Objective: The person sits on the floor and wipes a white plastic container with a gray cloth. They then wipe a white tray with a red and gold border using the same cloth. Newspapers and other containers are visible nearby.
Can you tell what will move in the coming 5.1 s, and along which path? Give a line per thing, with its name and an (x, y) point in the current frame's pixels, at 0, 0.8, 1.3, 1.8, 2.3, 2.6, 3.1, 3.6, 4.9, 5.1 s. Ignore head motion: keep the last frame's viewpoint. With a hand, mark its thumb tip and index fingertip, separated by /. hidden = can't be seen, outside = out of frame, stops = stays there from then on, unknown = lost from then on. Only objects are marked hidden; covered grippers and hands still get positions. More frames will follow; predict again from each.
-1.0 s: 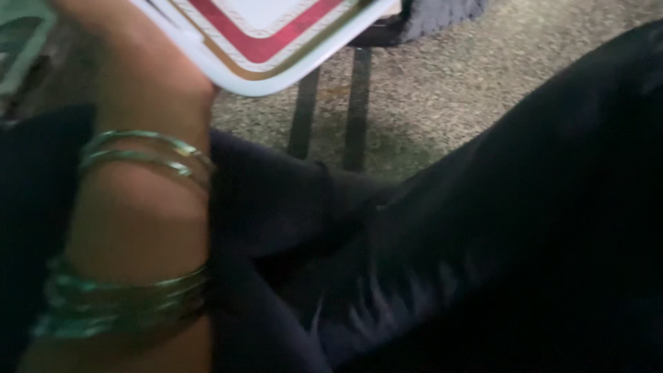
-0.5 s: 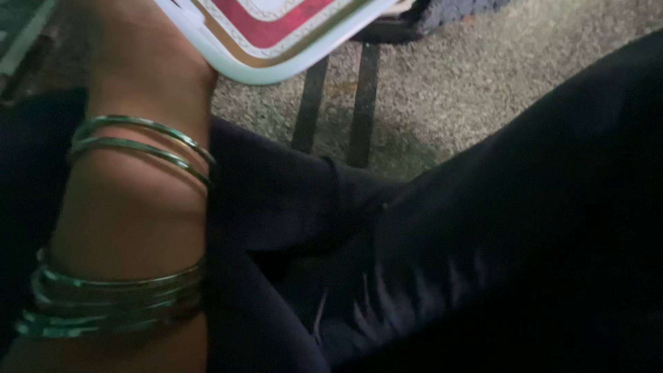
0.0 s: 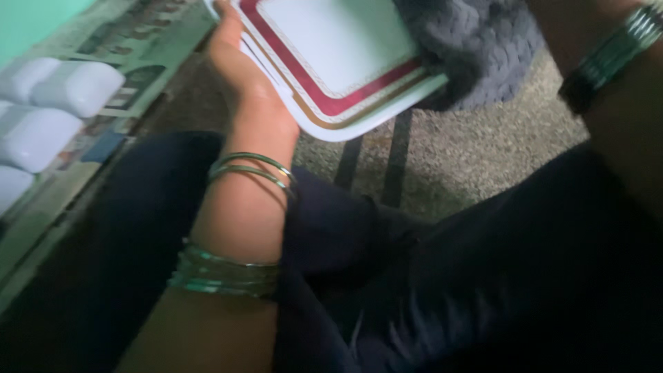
white tray with red and gold border: (331, 41) (353, 39) (375, 36) (362, 27) (365, 46) (373, 40) (380, 40) (371, 29) (358, 36) (371, 44)
gray cloth: hidden (337, 82) (328, 78) (320, 51) (415, 22) (354, 39) (312, 69) (302, 72) (312, 46) (364, 32)
left hand: (221, 7)/outside (217, 31)/(267, 11) (229, 26)/(279, 15) (217, 19)/(269, 7) (233, 22)/(278, 5) (231, 21)/(277, 8) (219, 11)/(267, 7) (200, 26)/(258, 12) (204, 11)/(256, 2) (217, 9)/(277, 4)

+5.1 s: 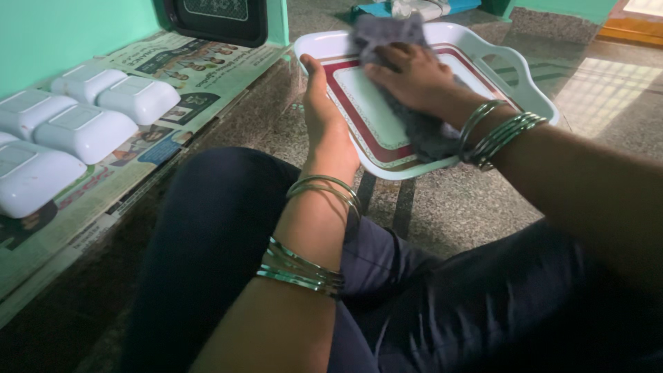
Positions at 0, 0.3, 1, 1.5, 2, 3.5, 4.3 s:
white tray with red and gold border: (420, 95) (408, 98) (386, 89) (405, 90) (424, 46) (431, 48) (450, 55)
gray cloth: (409, 85) (451, 88) (473, 108) (368, 94) (374, 55) (386, 46) (446, 56)
left hand: (302, 57)/(344, 57) (307, 54)/(345, 54) (300, 51)/(328, 51) (294, 53)/(332, 55) outside outside outside
right hand: (364, 71)/(377, 46) (419, 60)/(433, 43) (457, 101)/(469, 88) (350, 105)/(354, 67) (343, 72)/(352, 24) (347, 37)/(351, 3) (406, 29)/(433, 5)

